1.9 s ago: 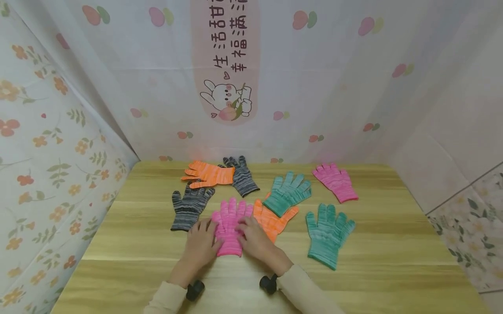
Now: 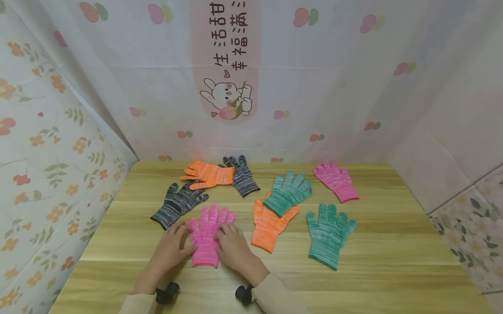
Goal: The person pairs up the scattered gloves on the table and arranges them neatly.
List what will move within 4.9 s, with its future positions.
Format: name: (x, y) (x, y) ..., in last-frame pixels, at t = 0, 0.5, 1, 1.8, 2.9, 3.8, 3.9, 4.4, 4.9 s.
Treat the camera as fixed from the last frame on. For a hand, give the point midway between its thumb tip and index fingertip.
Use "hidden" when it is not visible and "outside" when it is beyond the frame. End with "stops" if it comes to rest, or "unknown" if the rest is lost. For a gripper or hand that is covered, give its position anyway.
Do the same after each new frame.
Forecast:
pink knit glove: (338, 181) (338, 181) (338, 181) (338, 181) (339, 184) (318, 168) (306, 167) (246, 185) (209, 187)
right hand: (218, 244) (218, 240) (266, 211) (362, 201) (359, 206) (335, 156) (320, 154) (252, 173) (213, 183)

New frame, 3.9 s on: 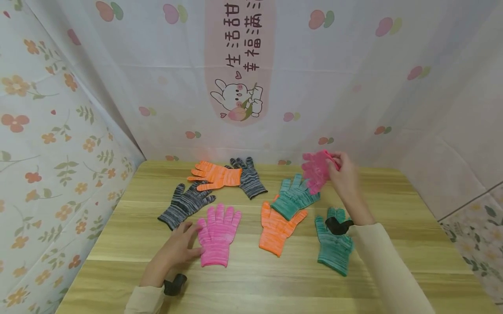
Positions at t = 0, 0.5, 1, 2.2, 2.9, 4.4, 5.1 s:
pink knit glove: (317, 170) (257, 187) (219, 189) (215, 231) (215, 231) (218, 230) (218, 228)
left hand: (205, 240) (204, 240) (203, 240) (201, 240) (199, 238) (222, 235) (220, 234)
right hand: (332, 157) (262, 175) (223, 184) (216, 258) (215, 263) (225, 237) (229, 232)

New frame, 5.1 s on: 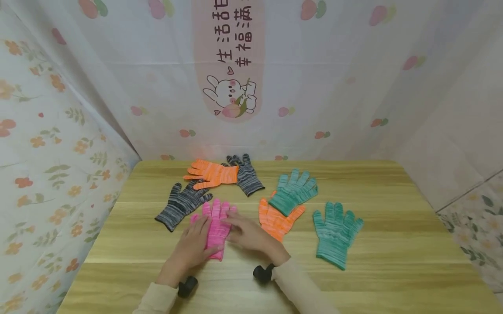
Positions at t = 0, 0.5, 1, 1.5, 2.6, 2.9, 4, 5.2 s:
orange knit glove: (276, 222) (276, 222) (274, 223) (262, 229) (259, 229) stops
left hand: (217, 233) (259, 236) (276, 242) (268, 253) (256, 242) (257, 236) (251, 234) (233, 194)
right hand: (227, 231) (279, 216) (275, 219) (280, 216) (264, 244) (263, 243) (270, 238) (271, 238)

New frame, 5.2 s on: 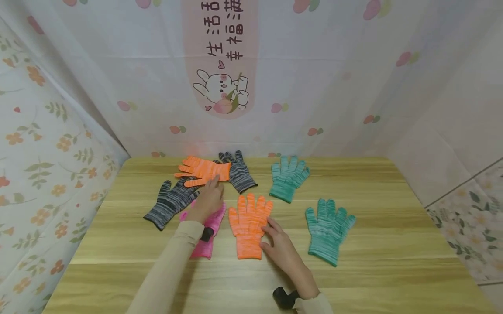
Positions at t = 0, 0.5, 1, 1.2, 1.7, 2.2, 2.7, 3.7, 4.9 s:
orange knit glove: (204, 171) (205, 170) (232, 157) (243, 161) (259, 174) (256, 185) (256, 206) (252, 225) (251, 225)
left hand: (226, 191) (225, 181) (231, 158) (240, 155) (259, 163) (255, 180) (244, 218) (240, 250) (237, 252)

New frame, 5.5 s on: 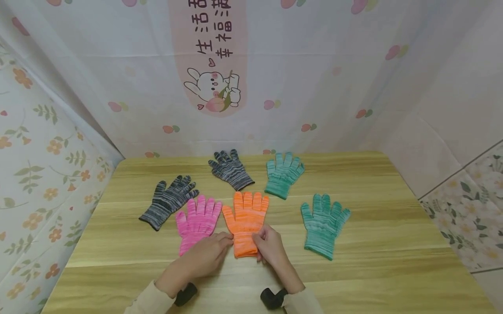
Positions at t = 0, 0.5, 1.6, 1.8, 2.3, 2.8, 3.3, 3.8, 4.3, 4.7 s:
teal knit glove: (323, 225) (323, 225) (323, 225) (323, 225) (323, 225) (323, 225) (323, 224) (319, 223) (301, 224) (295, 221)
left hand: (233, 247) (245, 240) (253, 237) (253, 236) (260, 223) (259, 224) (260, 223) (289, 237) (295, 249) (290, 246)
right hand: (257, 239) (256, 237) (261, 231) (261, 231) (262, 231) (263, 231) (312, 228) (323, 239) (307, 240) (301, 236)

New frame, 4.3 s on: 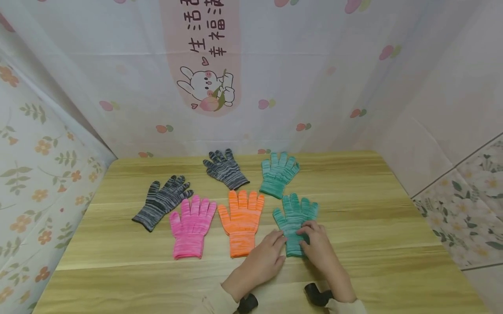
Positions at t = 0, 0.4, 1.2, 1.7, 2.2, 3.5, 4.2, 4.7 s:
teal knit glove: (277, 174) (277, 174) (277, 174) (276, 172) (285, 174) (293, 220) stops
left hand: (289, 249) (285, 245) (284, 243) (284, 243) (284, 242) (283, 242) (280, 242) (288, 238)
right hand: (302, 239) (296, 236) (273, 205) (273, 196) (300, 187) (308, 255) (306, 241) (299, 235)

